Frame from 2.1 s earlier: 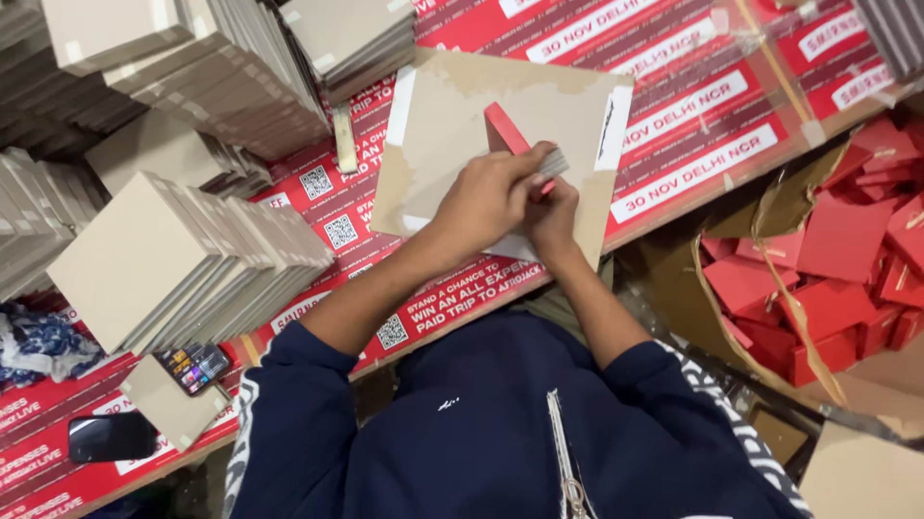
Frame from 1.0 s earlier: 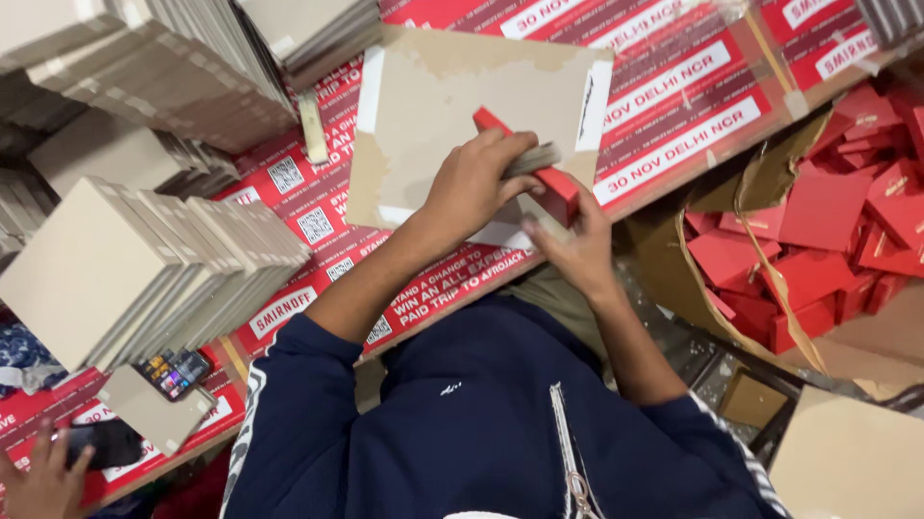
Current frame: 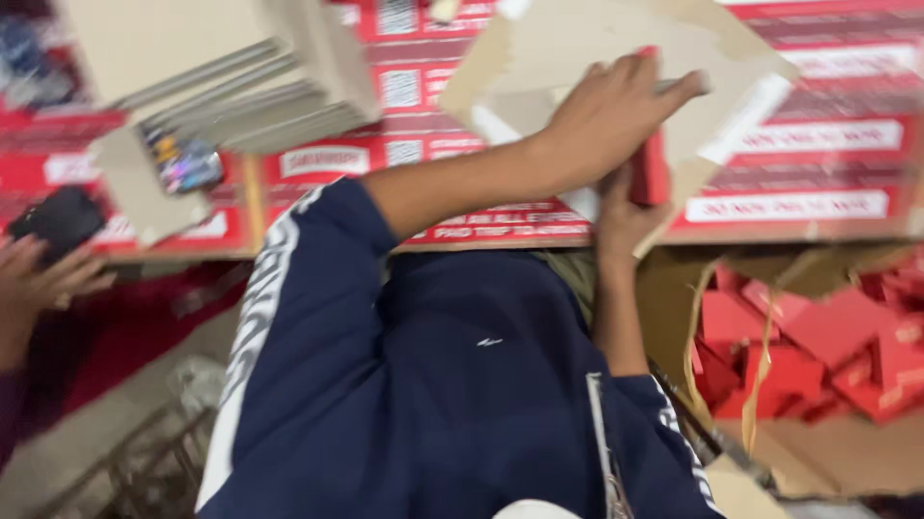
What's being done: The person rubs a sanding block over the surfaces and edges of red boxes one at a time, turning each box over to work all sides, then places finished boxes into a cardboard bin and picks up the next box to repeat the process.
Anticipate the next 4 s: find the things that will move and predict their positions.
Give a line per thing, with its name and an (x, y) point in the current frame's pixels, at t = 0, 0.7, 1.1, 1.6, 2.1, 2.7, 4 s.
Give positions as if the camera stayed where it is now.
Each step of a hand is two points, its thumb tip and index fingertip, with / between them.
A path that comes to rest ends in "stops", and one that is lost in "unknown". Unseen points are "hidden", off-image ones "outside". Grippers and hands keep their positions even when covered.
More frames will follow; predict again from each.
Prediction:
grey sanding block: (679, 87) (655, 57) (643, 42) (602, 204) (610, 215) (521, 126) (554, 105)
red box: (650, 137) (621, 122) (639, 134) (630, 126) (630, 126) (763, 243) hidden
left hand: (652, 120)/(702, 73) (593, 3)/outside (638, 48)/(653, 44) (595, 199)/(619, 188) (598, 216)/(617, 211) (497, 134)/(516, 118) (538, 121)/(549, 99)
right hand: (622, 161)/(638, 149) (607, 158)/(627, 145) (579, 203)/(711, 169) (592, 194)/(699, 176) (609, 195)/(721, 202) (712, 302)/(815, 288) outside

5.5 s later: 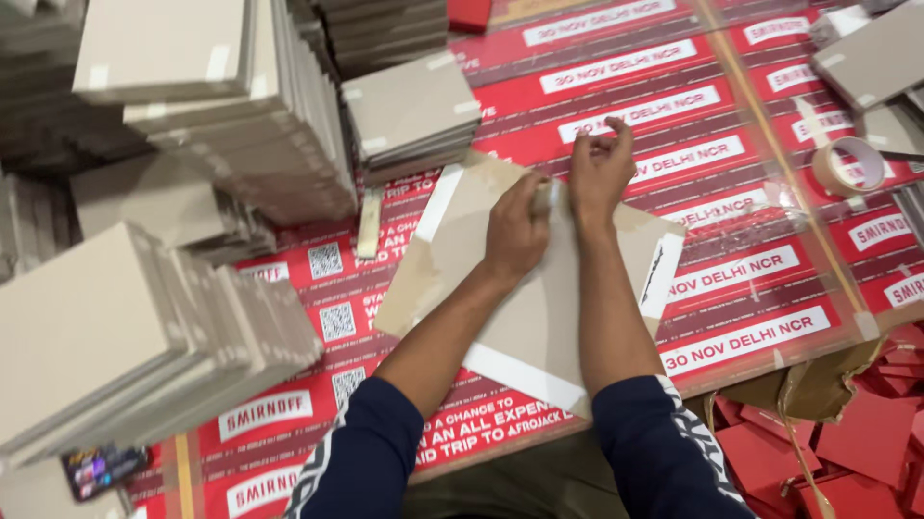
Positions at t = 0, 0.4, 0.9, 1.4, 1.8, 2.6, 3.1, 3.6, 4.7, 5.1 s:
grey sanding block: (543, 199) (527, 188) (501, 181) (527, 191) (579, 208) (574, 202) (570, 175) (577, 213) (571, 246) (568, 286)
red box: hidden hidden outside outside outside (585, 72) (601, 158) (614, 251) (597, 273) (582, 308)
left hand: (535, 198)/(538, 170) (533, 190)/(525, 197) (518, 168)/(513, 194) (531, 191)/(527, 197) (562, 202)/(555, 205) (554, 209)/(554, 197) (557, 192)/(531, 148) (582, 248)/(547, 211) (545, 246)/(565, 241) (537, 286)/(564, 277)
right hand: (582, 132)/(609, 116) (572, 138)/(591, 127) (585, 131)/(602, 122) (585, 134)/(608, 124) outside (607, 63)/(635, 71) (633, 178)/(638, 177) (633, 247)/(635, 244) (611, 256)/(608, 263) (589, 277)/(580, 273)

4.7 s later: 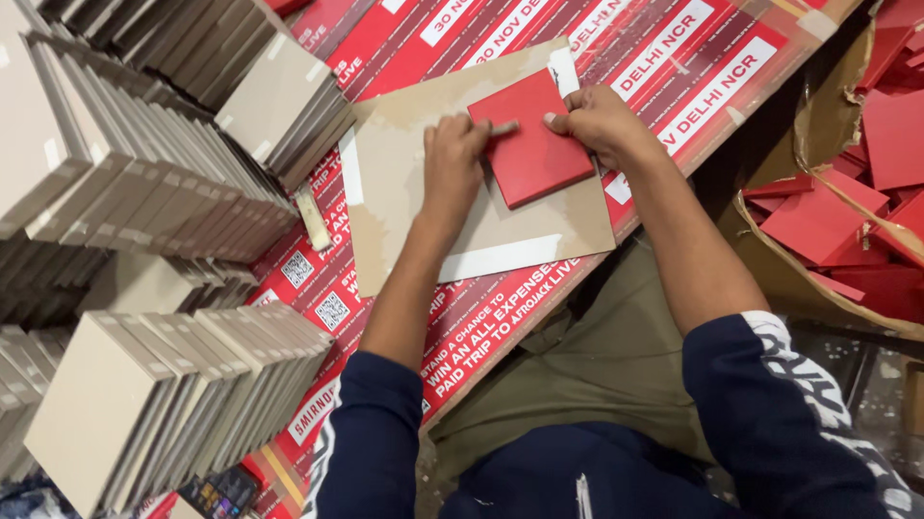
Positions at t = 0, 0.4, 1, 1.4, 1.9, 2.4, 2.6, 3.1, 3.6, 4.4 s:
grey sanding block: (498, 130) (512, 167) (478, 229) (461, 110) (478, 225) (532, 117) (500, 183) (574, 195) (449, 244) (449, 191)
red box: (530, 138) (539, 180) (534, 185) (507, 158) (507, 158) (512, 161) (503, 156) (507, 175) (501, 158) (489, 188)
left hand: (476, 145)/(489, 129) (486, 185)/(503, 161) (453, 233)/(471, 215) (444, 129)/(456, 113) (463, 246)/(479, 227) (523, 132)/(533, 118) (531, 184)/(545, 167) (553, 188)/(578, 188) (434, 255)/(452, 233) (437, 209)/(438, 188)
right hand: (545, 117)/(548, 125) (538, 150)/(533, 151) (546, 151)/(544, 161) (539, 138)/(530, 147) (542, 136)/(533, 143) (596, 53)/(523, 138) (576, 54)/(523, 138) (539, 131)/(537, 153) (530, 139)/(532, 132) (495, 275)/(504, 213)

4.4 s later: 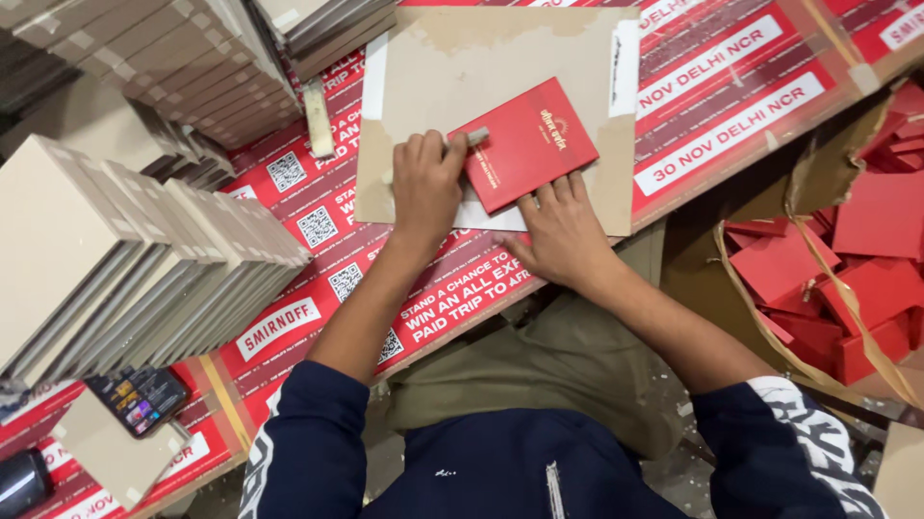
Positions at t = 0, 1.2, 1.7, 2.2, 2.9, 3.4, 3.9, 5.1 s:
grey sanding block: (471, 138) (539, 145) (523, 118) (613, 192) (506, 248) (529, 40) (661, 213) (604, 214)
red box: (523, 144) (540, 160) (548, 156) (530, 151) (538, 155) (564, 134) (553, 132) (525, 150)
left hand: (453, 154)/(461, 131) (506, 144)/(535, 133) (493, 150)/(510, 120) (595, 194)/(600, 182) (477, 247)/(504, 233) (496, 85)/(516, 38) (610, 240)/(648, 210) (585, 229)/(600, 191)
right hand: (494, 237)/(519, 178) (521, 243)/(534, 200) (520, 239)/(531, 195) (533, 247)/(545, 199) (532, 247)/(544, 190) (570, 179)/(571, 187) (557, 184)/(567, 189) (535, 223)/(554, 170)

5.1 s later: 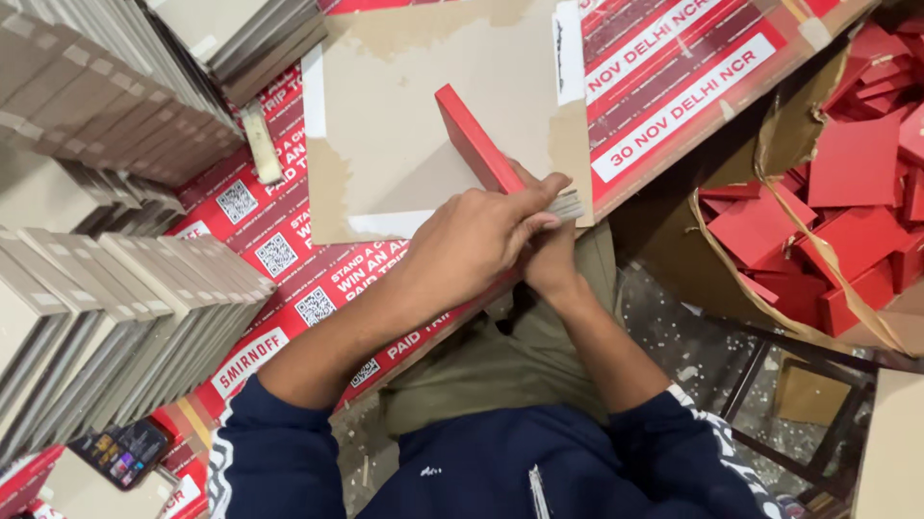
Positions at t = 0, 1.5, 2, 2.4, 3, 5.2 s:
grey sanding block: (560, 206) (407, 57) (519, 190) (391, 59) (386, 117) (450, 65)
left hand: (542, 224)/(554, 183) (426, 45)/(421, 19) (511, 193)/(522, 159) (389, 78)/(389, 27) (386, 120)/(378, 93) (449, 91)/(432, 79)
right hand: (499, 218)/(511, 162) (483, 185)/(494, 148) (487, 258)/(491, 216) (492, 198)/(506, 165) (847, 202)/(891, 203) unknown

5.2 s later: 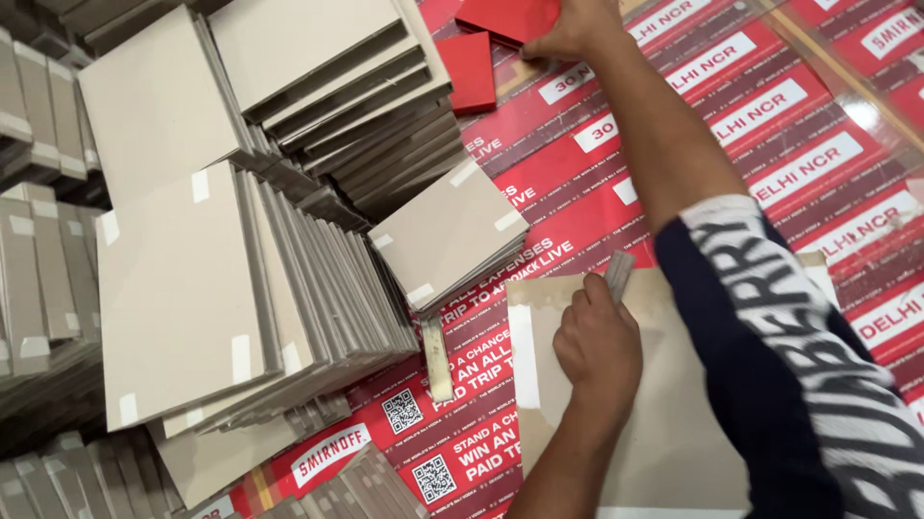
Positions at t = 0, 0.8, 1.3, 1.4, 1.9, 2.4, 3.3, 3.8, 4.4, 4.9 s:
grey sanding block: (616, 277) (618, 256) (615, 272) (610, 246) (654, 281) (675, 320) (731, 294) (691, 285) (679, 429) (721, 420)
red box: hidden (704, 268) (672, 327) (697, 355) (689, 355) (671, 341) (666, 335) (672, 336) stops
left hand: (611, 299)/(596, 287) (622, 271)/(607, 239) (622, 297)/(634, 283) (611, 261)/(626, 261) (631, 294)/(646, 280) (654, 330)/(675, 319) (725, 304)/(717, 291) (679, 301)/(690, 285) (723, 462)/(734, 447) (723, 456)/(746, 446)

